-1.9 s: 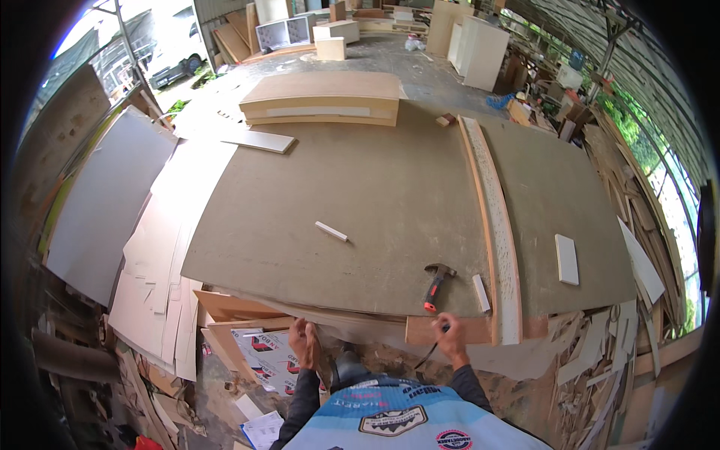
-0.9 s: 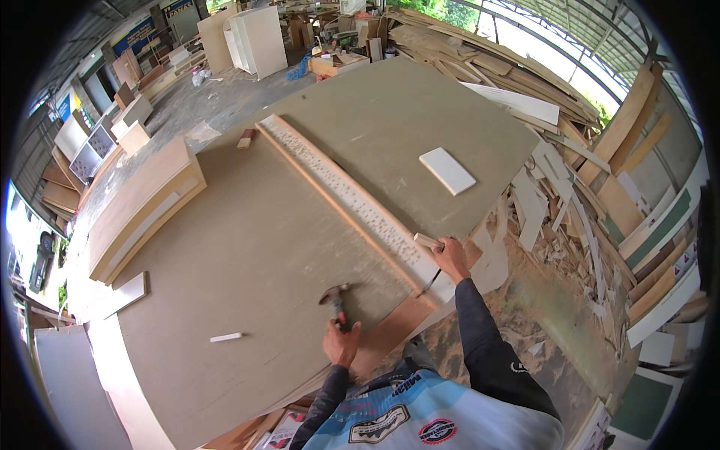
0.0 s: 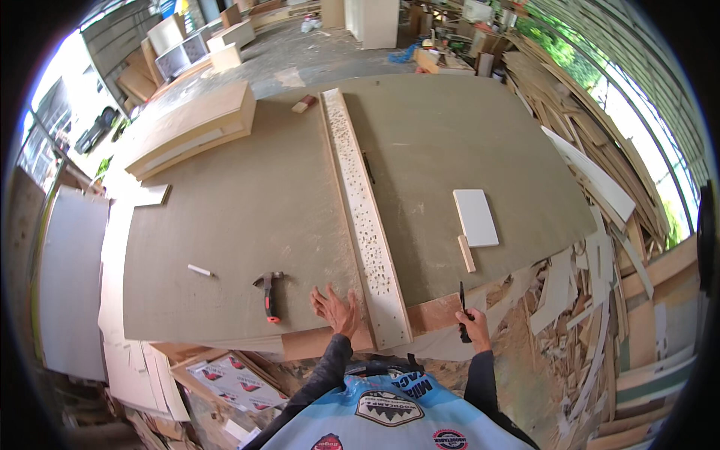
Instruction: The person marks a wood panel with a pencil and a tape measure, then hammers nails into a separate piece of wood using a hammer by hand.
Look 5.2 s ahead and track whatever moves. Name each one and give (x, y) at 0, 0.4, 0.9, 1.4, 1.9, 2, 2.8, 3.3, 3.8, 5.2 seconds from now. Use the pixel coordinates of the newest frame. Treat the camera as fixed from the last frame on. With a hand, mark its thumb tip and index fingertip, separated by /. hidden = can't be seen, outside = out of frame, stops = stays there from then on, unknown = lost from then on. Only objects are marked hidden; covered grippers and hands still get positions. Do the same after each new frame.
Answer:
claw hammer with red and black handle: (269, 296) (268, 292) (270, 293) (271, 294) (263, 291) (268, 286) (338, 253) (364, 282) (361, 319) (325, 299)
black and yellow tape measure: (466, 326) (431, 318) (384, 331) (342, 341) (344, 347) (359, 341) (444, 268) stops
long T-shaped wooden saw fence: (360, 214) (345, 213) (339, 209) (304, 211) (292, 228) (290, 222) (290, 222) (292, 216) (294, 229) (290, 221)
left hand: (350, 294)/(323, 284) (277, 303)/(265, 305) (280, 303)/(265, 304) (281, 301)/(273, 306) (268, 298)/(276, 303) (273, 294)/(281, 297) (341, 267)/(346, 263) (318, 281)/(292, 271) (302, 294)/(307, 292) (307, 294)/(306, 299)
right hand: (458, 313)/(461, 317) (408, 334)/(420, 310) (373, 351)/(372, 302) (328, 366)/(333, 317) (341, 369)/(329, 310) (358, 337)/(345, 297) (357, 259)/(346, 259) (362, 278)/(360, 283) (365, 311)/(361, 318) (324, 291)/(323, 299)

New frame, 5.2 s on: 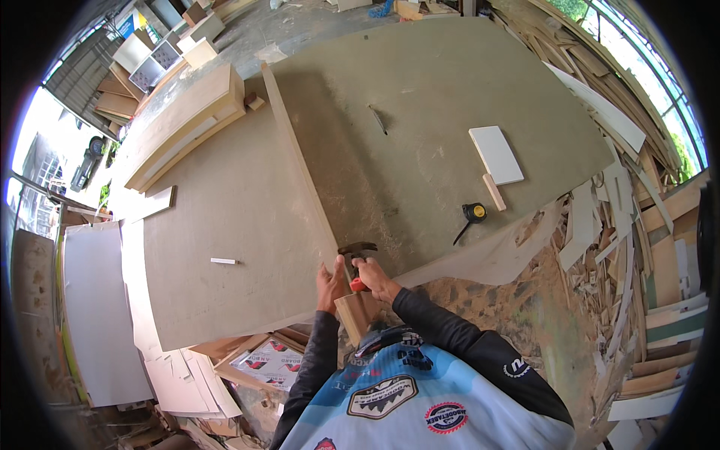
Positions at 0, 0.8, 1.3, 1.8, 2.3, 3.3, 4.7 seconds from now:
claw hammer with red and black handle: (358, 263) (368, 229) (342, 232) (347, 244) (327, 257) (351, 209) (293, 196)
long T-shaped wooden saw fence: (307, 191) (318, 230) (322, 224) (302, 226) (299, 218) (304, 246) (277, 247)
left hand: (338, 262)/(337, 267) (361, 374)/(350, 357) (358, 371)/(346, 355) (341, 361)/(333, 343) (332, 344)/(319, 332) (340, 401)/(329, 385) (326, 402)/(315, 384)
right hand: (355, 255)/(355, 264) (361, 224)/(358, 233) (344, 224)/(349, 232) (344, 237)/(343, 247) (331, 251)/(332, 259) (354, 197)/(349, 205) (299, 188)/(301, 197)

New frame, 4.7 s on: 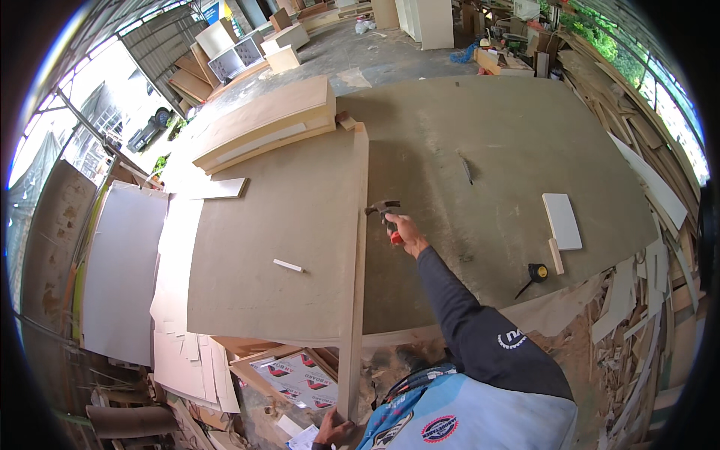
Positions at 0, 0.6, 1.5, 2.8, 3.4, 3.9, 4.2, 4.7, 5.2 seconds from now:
claw hammer with red and black handle: (389, 220) (526, 259) (590, 258) (597, 243) stops
black and yellow tape measure: (538, 272) (538, 272) (538, 272) (530, 291) (585, 234) (573, 200) (542, 183) (509, 173) (505, 173)
long T-shaped wooden saw fence: (356, 264) (387, 216) (432, 206) (444, 210) (444, 210) (430, 208) (418, 204) (394, 204) (399, 203)
left hand: (352, 424)/(346, 404) (404, 324)/(384, 295) (460, 297)/(443, 278) (510, 295)/(509, 293) (518, 263)/(513, 260) (463, 277)/(426, 270) (450, 289)/(419, 274) (425, 299)/(395, 280) (431, 299)/(402, 279)
right hand: (389, 214)/(389, 223) (521, 257)/(513, 261) (586, 259)/(588, 259) (515, 306)/(518, 291) (562, 249)/(560, 241) (560, 208)/(557, 204) (531, 190)/(529, 187) (500, 182)/(499, 179) (498, 181)/(497, 178)

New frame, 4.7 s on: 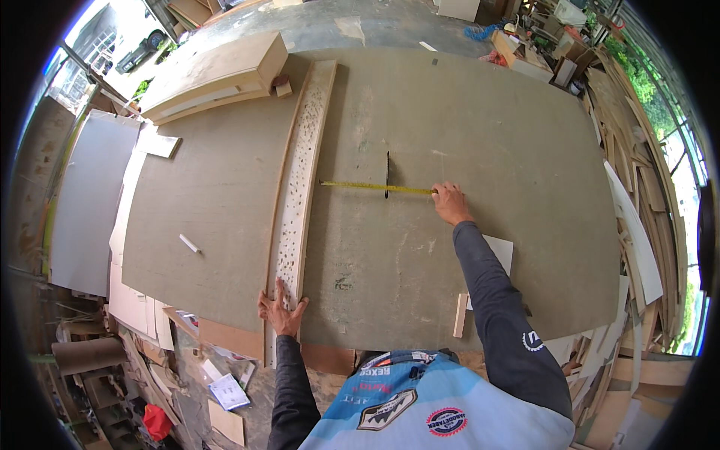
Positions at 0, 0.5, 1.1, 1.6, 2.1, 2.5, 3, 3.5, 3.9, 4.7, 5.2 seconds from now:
left hand: (305, 304)/(278, 279) (310, 306)/(283, 280) (315, 303)/(288, 279) stops

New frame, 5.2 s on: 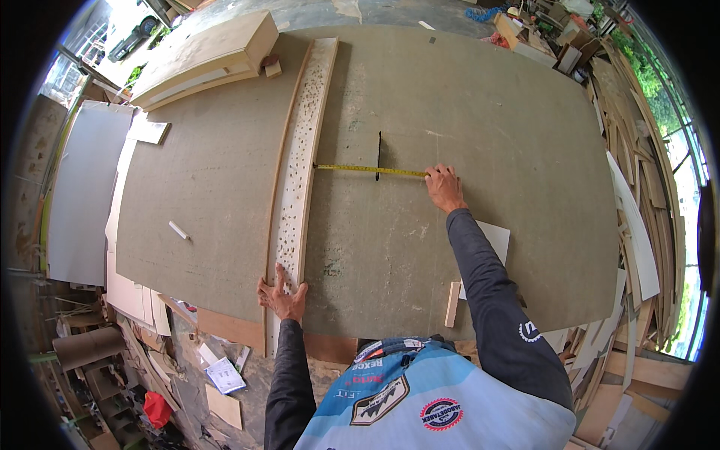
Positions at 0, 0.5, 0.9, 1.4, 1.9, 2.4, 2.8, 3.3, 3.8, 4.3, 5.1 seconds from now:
claw hammer with red and black handle: (522, 300) (522, 300) (522, 300) (522, 300) (522, 300) (522, 300) (522, 300) (522, 300) (522, 300) (522, 300) (503, 310)
black and yellow tape measure: (433, 174) (432, 174) (433, 174) (434, 173) (433, 174) (435, 173) (434, 173) (421, 183) (240, 277) (233, 283) (233, 283)
long T-shaped wooden saw fence: (295, 179) (294, 180) (296, 181) (296, 181) (296, 181) (298, 182) (297, 182) (300, 187) (297, 186) (295, 186) (314, 186)
left hand: (304, 289)/(279, 264) (304, 290)/(279, 265) (305, 289)/(280, 264) (304, 288)/(279, 264) (305, 287)/(280, 263) (306, 287)/(281, 263) (306, 286)/(281, 263) (309, 283)/(282, 261) (306, 280)/(277, 263) (303, 280)/(277, 260) (281, 244)/(263, 227)
right hand: (427, 178)/(429, 173) (427, 178)/(429, 173) (428, 178)/(430, 173) (428, 177)/(430, 173) (428, 176)/(430, 173) (429, 176)/(431, 172) (429, 176)/(431, 172) (411, 184)/(413, 167) (244, 287)/(235, 280) (289, 292)/(284, 284) (495, 310)/(502, 309)

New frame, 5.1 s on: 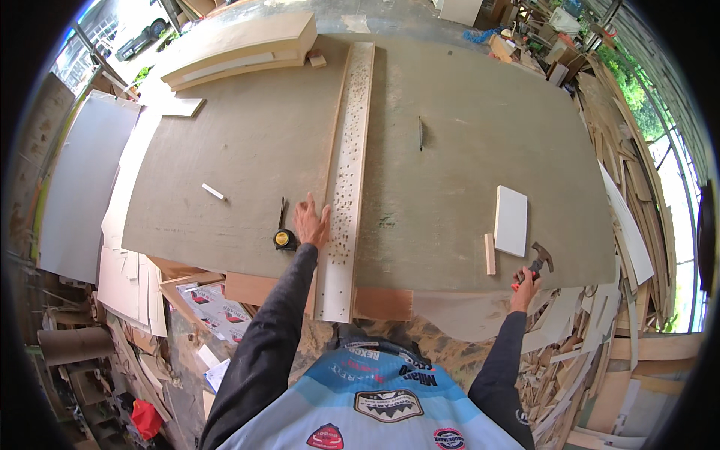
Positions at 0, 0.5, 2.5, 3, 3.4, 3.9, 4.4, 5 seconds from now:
claw hammer with red and black handle: (534, 267) (374, 269) (369, 127) (369, 129) (358, 144) (375, 85) (365, 77) (283, 175)
left hand: (332, 209)/(312, 194) (354, 198)/(330, 173) (354, 204)/(330, 181) (356, 203)/(331, 180) (355, 206)/(332, 183) (359, 208)/(335, 186) (352, 207)/(329, 185) (341, 206)/(325, 188)
right hand: (528, 267)/(532, 269) (371, 280)/(384, 265) (359, 132)/(370, 132) (355, 135)/(367, 135) (353, 147)/(365, 148) (369, 85)/(379, 88) (359, 80)/(368, 86) (284, 183)/(292, 172)

